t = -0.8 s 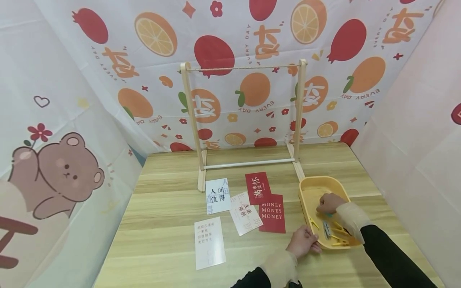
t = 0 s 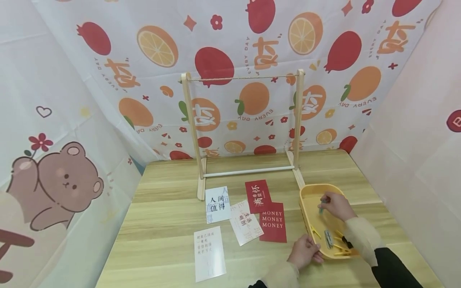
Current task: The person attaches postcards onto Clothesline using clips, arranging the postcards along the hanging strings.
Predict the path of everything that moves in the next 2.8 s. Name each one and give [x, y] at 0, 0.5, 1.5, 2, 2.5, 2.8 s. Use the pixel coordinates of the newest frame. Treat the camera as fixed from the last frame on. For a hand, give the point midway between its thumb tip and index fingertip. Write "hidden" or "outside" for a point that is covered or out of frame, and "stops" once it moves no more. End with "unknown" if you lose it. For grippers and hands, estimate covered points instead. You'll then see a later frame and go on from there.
white postcard with black characters: [218, 205] [218, 205] [219, 204] [213, 183] [205, 116] [209, 111]
light blue clip: [321, 209] [323, 208] [325, 206] [322, 179] [263, 88] [220, 69]
left hand: [307, 246] [284, 230] [198, 212] [195, 192] [191, 128] [194, 122]
right hand: [309, 205] [314, 203] [314, 202] [317, 174] [258, 78] [210, 57]

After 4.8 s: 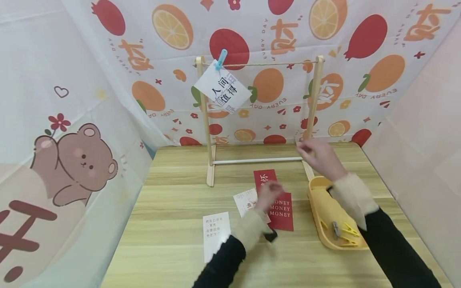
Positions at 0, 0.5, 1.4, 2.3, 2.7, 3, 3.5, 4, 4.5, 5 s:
cream GOOD LUCK postcard: [216, 235] [216, 235] [216, 235] [216, 235] [216, 235] [216, 235] [216, 235] [216, 235] [221, 238] [218, 202]
yellow clip: [325, 224] [325, 224] [324, 224] [343, 213] [347, 210] [345, 210] [348, 214] [348, 213] [348, 214] [350, 201]
left hand: [272, 186] [309, 234] stops
right hand: [288, 150] [328, 231] [315, 228] [325, 213] [329, 211] [331, 208] [338, 208] [339, 207] [337, 208] [343, 194]

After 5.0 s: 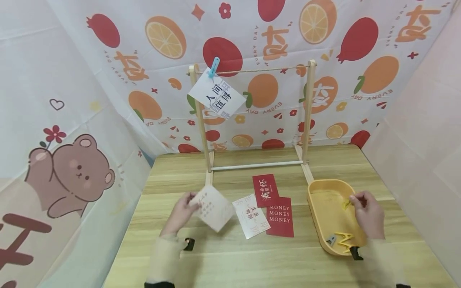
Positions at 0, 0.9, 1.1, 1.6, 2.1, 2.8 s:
cream GOOD LUCK postcard: [212, 208] [231, 100] [233, 102] [237, 113] [238, 97] [239, 98]
yellow clip: [347, 203] [261, 52] [242, 58] [239, 57] [238, 62] [233, 68]
left hand: [188, 200] [210, 115] [214, 118] [210, 98] [210, 91] [212, 91]
right hand: [342, 197] [257, 39] [236, 42] [231, 43] [229, 48] [222, 56]

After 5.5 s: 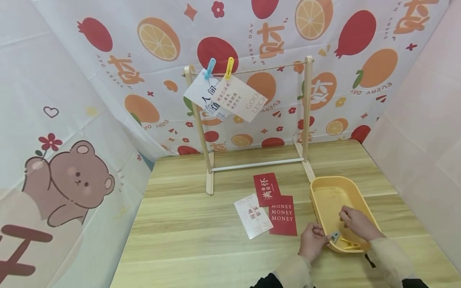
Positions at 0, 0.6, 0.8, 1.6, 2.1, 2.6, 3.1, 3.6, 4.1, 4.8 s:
pale postcard with red characters: [254, 216] [254, 216] [254, 216] [254, 216] [254, 218] [253, 171] [251, 113] [253, 100] [254, 97] [257, 95]
yellow clip: [345, 222] [347, 210] [345, 209] [346, 217] [345, 215] [351, 181] [301, 83] [253, 60] [251, 63] [249, 70]
left hand: [317, 234] [316, 234] [316, 234] [255, 207] [233, 210] unknown
right hand: [330, 218] [329, 210] [331, 212] [333, 211] [333, 210] [340, 180] [295, 77] [245, 48] [242, 51] [239, 55]

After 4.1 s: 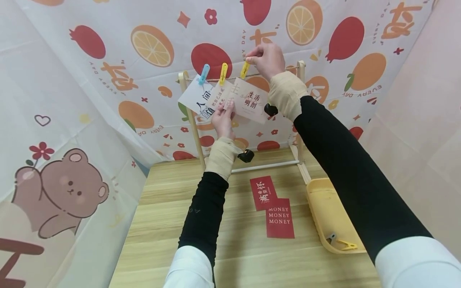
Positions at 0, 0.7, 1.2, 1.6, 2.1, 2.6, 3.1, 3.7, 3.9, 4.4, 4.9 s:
red postcard with white Chinese characters: [264, 193] [264, 193] [264, 193] [264, 193] [264, 193] [264, 193] [264, 193] [264, 193] [264, 193] [263, 192] [262, 217]
yellow clip: [347, 246] [347, 246] [347, 246] [347, 246] [346, 237] [344, 229] [343, 221] [346, 214] [344, 218] stops
left hand: [217, 101] [219, 100] [234, 137] [286, 222] [313, 242] [316, 244] [317, 245] [316, 245] [315, 245] [267, 210] [259, 228]
right hand: [235, 57] [233, 60] [261, 99] [324, 215] [329, 248] unknown

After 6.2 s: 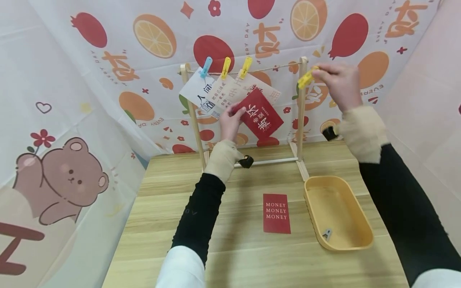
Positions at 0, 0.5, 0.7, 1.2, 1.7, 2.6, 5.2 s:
red postcard with white Chinese characters: [258, 114] [267, 94] [267, 93] [270, 93] stops
yellow clip: [306, 78] [274, 56] [269, 59] [266, 67] stops
gray clip: [327, 234] [327, 234] [327, 234] [327, 234] [327, 234] [327, 234] [339, 223]
left hand: [232, 105] [237, 92] [239, 92] [241, 91] [259, 138] [310, 228] [259, 204]
right hand: [302, 68] [266, 42] [260, 45] [256, 54] [289, 83] [323, 237] [325, 219]

